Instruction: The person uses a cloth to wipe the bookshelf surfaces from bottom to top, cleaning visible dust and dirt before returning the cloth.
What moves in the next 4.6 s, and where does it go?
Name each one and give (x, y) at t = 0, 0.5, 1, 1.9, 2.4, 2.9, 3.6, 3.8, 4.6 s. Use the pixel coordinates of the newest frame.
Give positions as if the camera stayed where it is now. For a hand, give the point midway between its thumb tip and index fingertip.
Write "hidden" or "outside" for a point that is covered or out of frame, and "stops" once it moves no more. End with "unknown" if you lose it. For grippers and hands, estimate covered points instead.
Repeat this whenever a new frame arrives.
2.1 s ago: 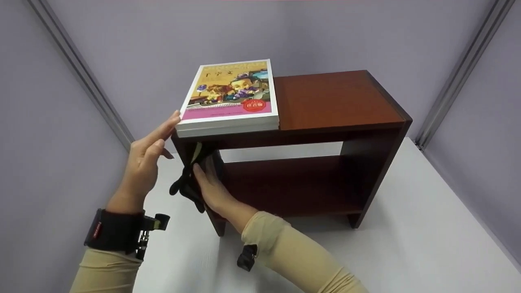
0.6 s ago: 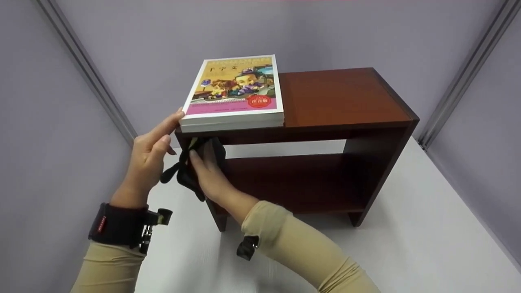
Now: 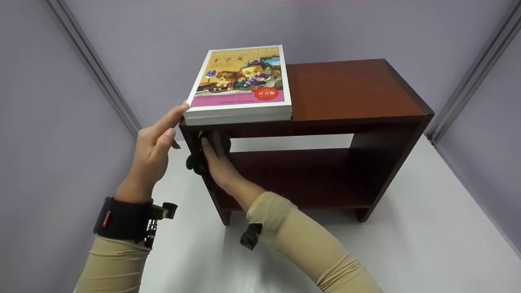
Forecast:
black and yellow-green cloth: (205, 152) (221, 166) (211, 167) (203, 146) (217, 159) (214, 162) (194, 154) (195, 154) (215, 157)
right hand: (207, 131) (219, 154) (213, 152) (205, 124) (219, 143) (216, 145) (189, 137) (196, 130) (218, 135)

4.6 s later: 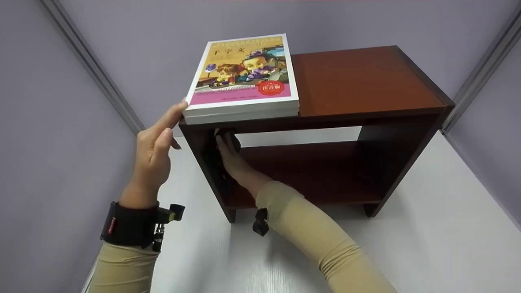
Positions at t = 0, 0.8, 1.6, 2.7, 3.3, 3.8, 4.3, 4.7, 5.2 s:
black and yellow-green cloth: (218, 155) (225, 160) (203, 151) (222, 139) (202, 148) (211, 159) (221, 174) (211, 161) (198, 152)
right hand: (221, 132) (224, 146) (199, 126) (212, 122) (199, 126) (209, 143) (221, 163) (211, 145) (196, 125)

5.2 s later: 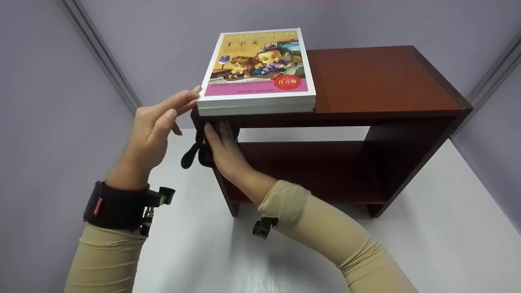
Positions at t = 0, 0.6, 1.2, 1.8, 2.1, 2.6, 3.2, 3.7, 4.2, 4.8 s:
black and yellow-green cloth: (208, 145) (229, 134) (222, 135) (231, 150) (230, 155) (236, 147) (241, 144) (234, 155) (232, 173) (221, 155)
right hand: (207, 117) (214, 110) (224, 110) (226, 144) (228, 150) (232, 135) (231, 131) (230, 145) (228, 167) (220, 143)

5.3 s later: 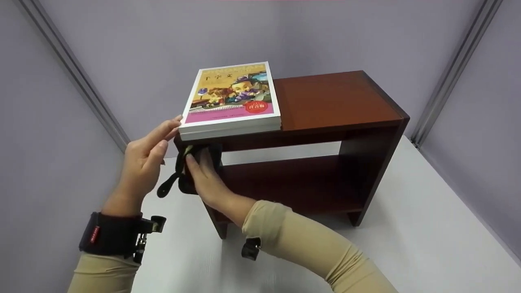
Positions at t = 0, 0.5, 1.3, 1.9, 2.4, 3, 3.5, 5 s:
black and yellow-green cloth: (192, 169) (211, 181) (204, 175) (202, 159) (218, 174) (214, 194) (212, 209) (331, 176)
left hand: (171, 132) (170, 131) (171, 131) (170, 131) (170, 131) (177, 180) (207, 227) (319, 173)
right hand: (192, 148) (209, 175) (201, 165) (199, 137) (214, 168) (210, 191) (212, 205) (410, 116)

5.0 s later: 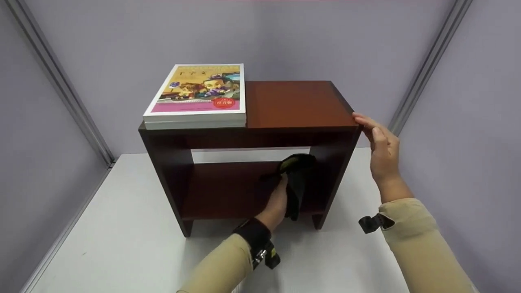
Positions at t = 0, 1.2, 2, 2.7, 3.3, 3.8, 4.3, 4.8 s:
black and yellow-green cloth: (296, 177) (328, 157) (334, 157) (329, 163) (323, 182) (326, 181) (333, 154) (329, 155)
left hand: (285, 175) (328, 151) (342, 134) (334, 151) (324, 173) (328, 169) (331, 137) (331, 136)

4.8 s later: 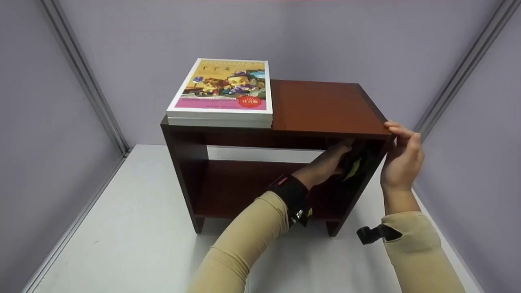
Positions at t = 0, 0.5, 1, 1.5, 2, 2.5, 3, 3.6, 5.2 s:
black and yellow-green cloth: (353, 162) (337, 177) (335, 181) (349, 167) (352, 158) (348, 161) (334, 170) (345, 163) (342, 159)
left hand: (356, 142) (343, 163) (340, 171) (353, 157) (361, 132) (354, 139) (337, 157) (351, 145) (348, 138)

